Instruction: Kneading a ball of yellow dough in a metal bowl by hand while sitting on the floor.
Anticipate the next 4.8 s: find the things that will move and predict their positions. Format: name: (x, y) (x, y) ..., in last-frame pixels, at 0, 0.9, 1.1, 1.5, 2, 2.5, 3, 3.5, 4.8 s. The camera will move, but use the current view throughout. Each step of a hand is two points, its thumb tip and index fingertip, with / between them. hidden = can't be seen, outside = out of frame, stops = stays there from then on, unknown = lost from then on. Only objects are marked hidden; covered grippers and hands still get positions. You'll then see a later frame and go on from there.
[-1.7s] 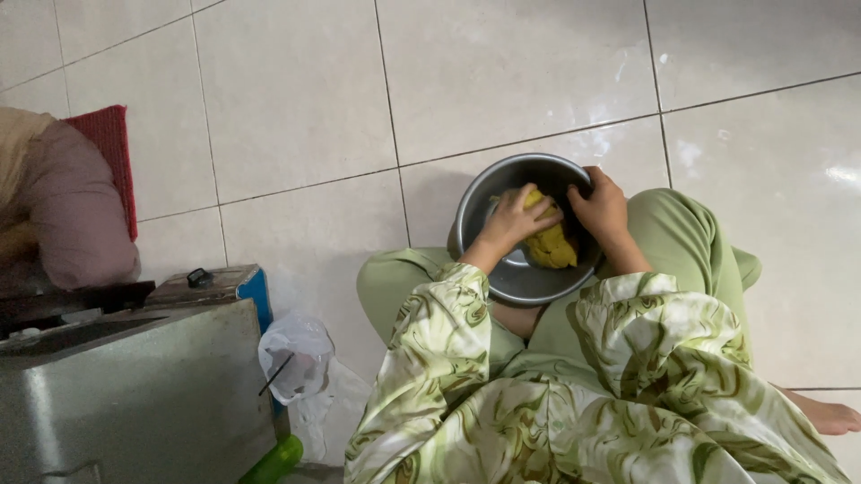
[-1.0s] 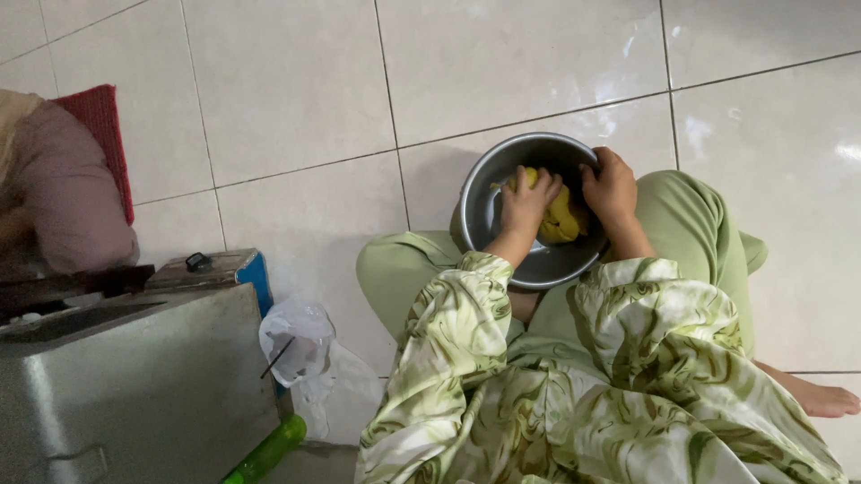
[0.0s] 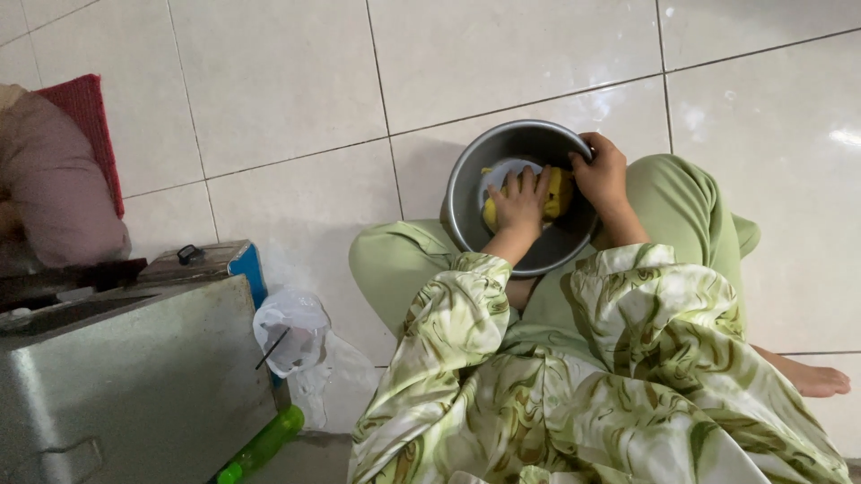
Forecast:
left hand: (533, 225)/(544, 169) (531, 217)/(538, 184) (534, 226)/(553, 187) (550, 207)/(554, 187) (519, 232)/(524, 177) (509, 218)/(539, 179) (519, 204)/(545, 173) (525, 213)/(532, 188) (530, 181)/(540, 178)

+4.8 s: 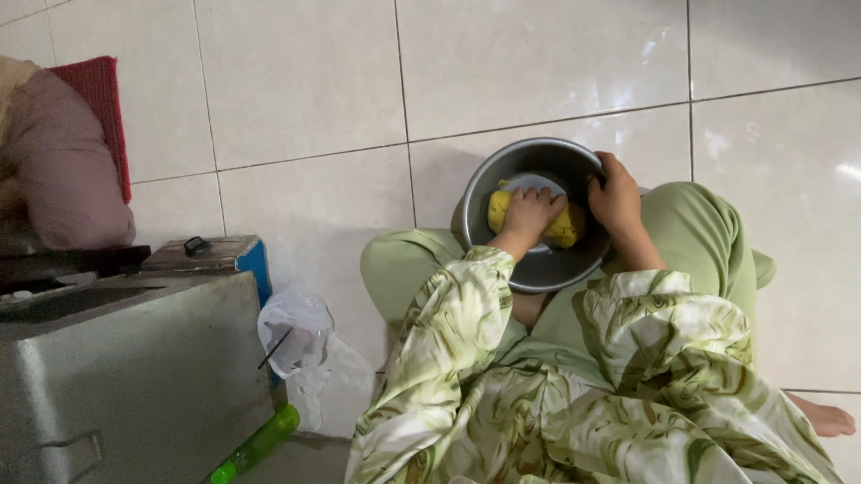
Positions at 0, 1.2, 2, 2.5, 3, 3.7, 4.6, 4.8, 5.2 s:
yellow dough ball: (537, 218) (543, 217) (556, 218) (558, 206) (534, 214) (526, 206) (520, 210) (524, 207) (531, 200)
round metal bowl: (538, 214) (546, 211) (538, 206) (536, 204) (533, 204) (526, 203) stops
left hand: (548, 198)/(559, 196) (514, 226)/(541, 188) (566, 243)/(584, 213) (563, 230)/(564, 203) (532, 241)/(541, 213) (529, 226)/(532, 199) (549, 224)/(562, 176) (551, 220)/(559, 178) (541, 222)/(544, 171)

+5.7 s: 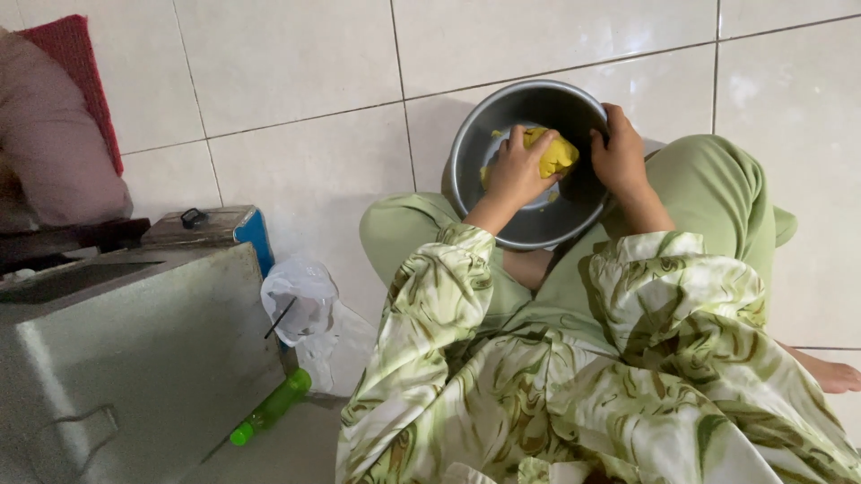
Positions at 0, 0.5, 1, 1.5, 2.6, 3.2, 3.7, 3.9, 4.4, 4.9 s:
yellow dough ball: (545, 153) (539, 171) (545, 164) (528, 163) (523, 179) (519, 199) (546, 168) (520, 160) (520, 182) (522, 168)
round metal bowl: (530, 164) (530, 166) (533, 166) (536, 166) (546, 192) (546, 190) (545, 183) (548, 178) (543, 179) (542, 184)
left hand: (557, 179)/(554, 136) (534, 226)/(528, 150) (535, 197)/(521, 156) (470, 153)/(452, 120) (476, 181)/(475, 140) (478, 179)/(473, 141) (475, 174)/(469, 138) (476, 170)/(469, 137) (472, 171)/(463, 139) (472, 177)/(465, 143)
right hand: (595, 132)/(601, 108) (596, 134)/(597, 110) (596, 133)/(600, 108) (520, 195)/(502, 153) (515, 202)/(522, 154) (519, 226)/(510, 171) (529, 171)/(572, 124) (513, 189)/(516, 137) (514, 209)/(513, 154) (516, 192)/(518, 141)

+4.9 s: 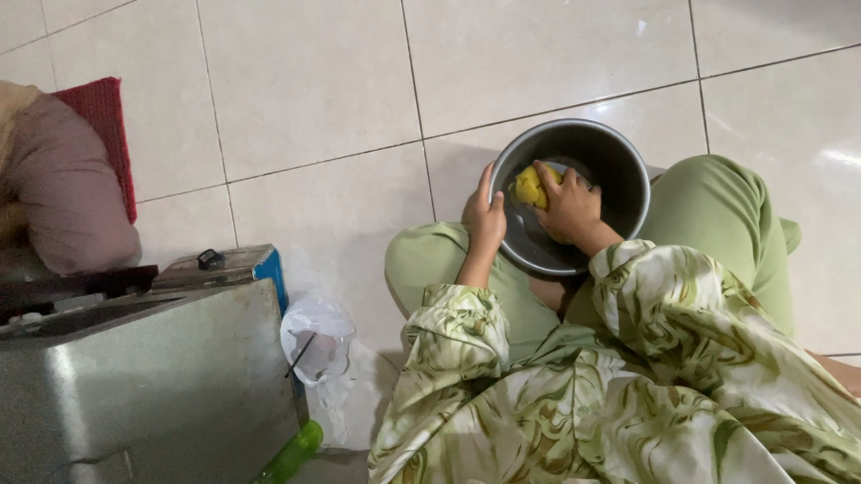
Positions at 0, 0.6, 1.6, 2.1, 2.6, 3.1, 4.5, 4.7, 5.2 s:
yellow dough ball: (545, 187) (536, 200) (556, 181) (558, 201) (558, 198) (550, 201) (544, 197) (560, 199) (562, 202)
right hand: (540, 210)/(540, 163) (531, 223)/(520, 177) (554, 216)/(569, 145) (544, 226)/(558, 185) (551, 196)/(560, 174) (541, 212)/(544, 188) (532, 223)/(505, 181) (552, 229)/(523, 192) (545, 225)/(518, 195)

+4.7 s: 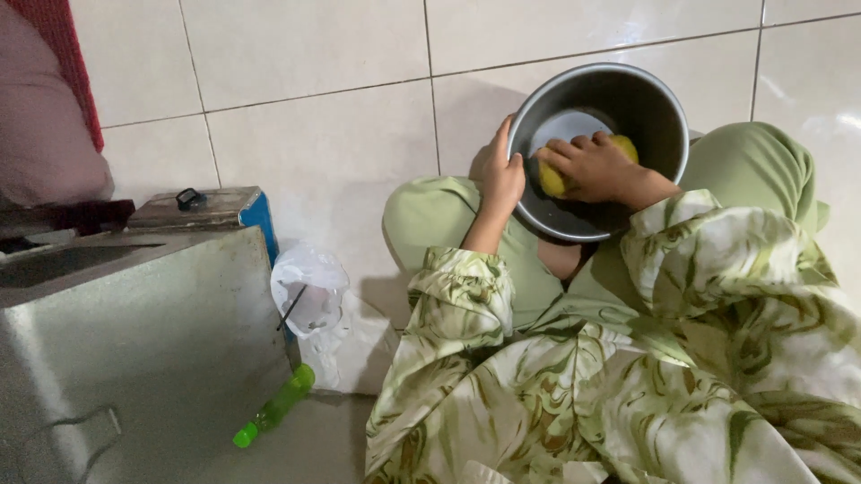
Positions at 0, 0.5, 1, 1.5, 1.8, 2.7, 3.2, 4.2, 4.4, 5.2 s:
yellow dough ball: (585, 164) (586, 167) (582, 154) (578, 162) (584, 154) (580, 157) (574, 156) (585, 159) (588, 148) (575, 143)
right hand: (571, 197)/(544, 152) (563, 191)/(539, 156) (564, 178)/(569, 116) (546, 181)/(547, 128) (557, 178)/(558, 122) (544, 176)/(551, 121) (543, 175)/(550, 121) (572, 187)/(575, 152) (575, 172)/(577, 133) (565, 172)/(581, 104)

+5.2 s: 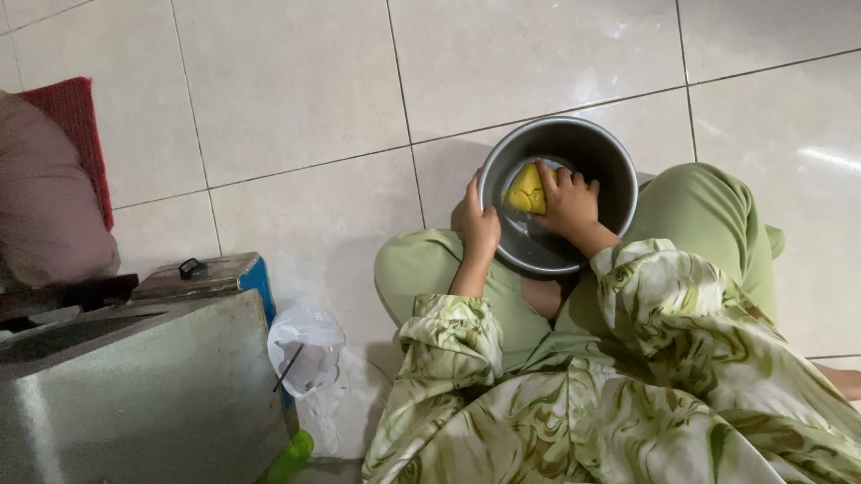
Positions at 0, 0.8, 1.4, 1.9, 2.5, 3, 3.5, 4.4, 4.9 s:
yellow dough ball: (541, 191) (532, 192) (539, 193) (539, 192) (565, 219) (549, 193) (548, 201) (556, 198) (544, 228)
right hand: (536, 217)/(541, 158) (527, 219)/(538, 163) (541, 222)/(532, 170) (533, 215)/(522, 168) (569, 242)/(526, 226) (545, 217)/(540, 164) (545, 223)/(526, 176) (531, 206)/(518, 186) (535, 264)/(526, 231)

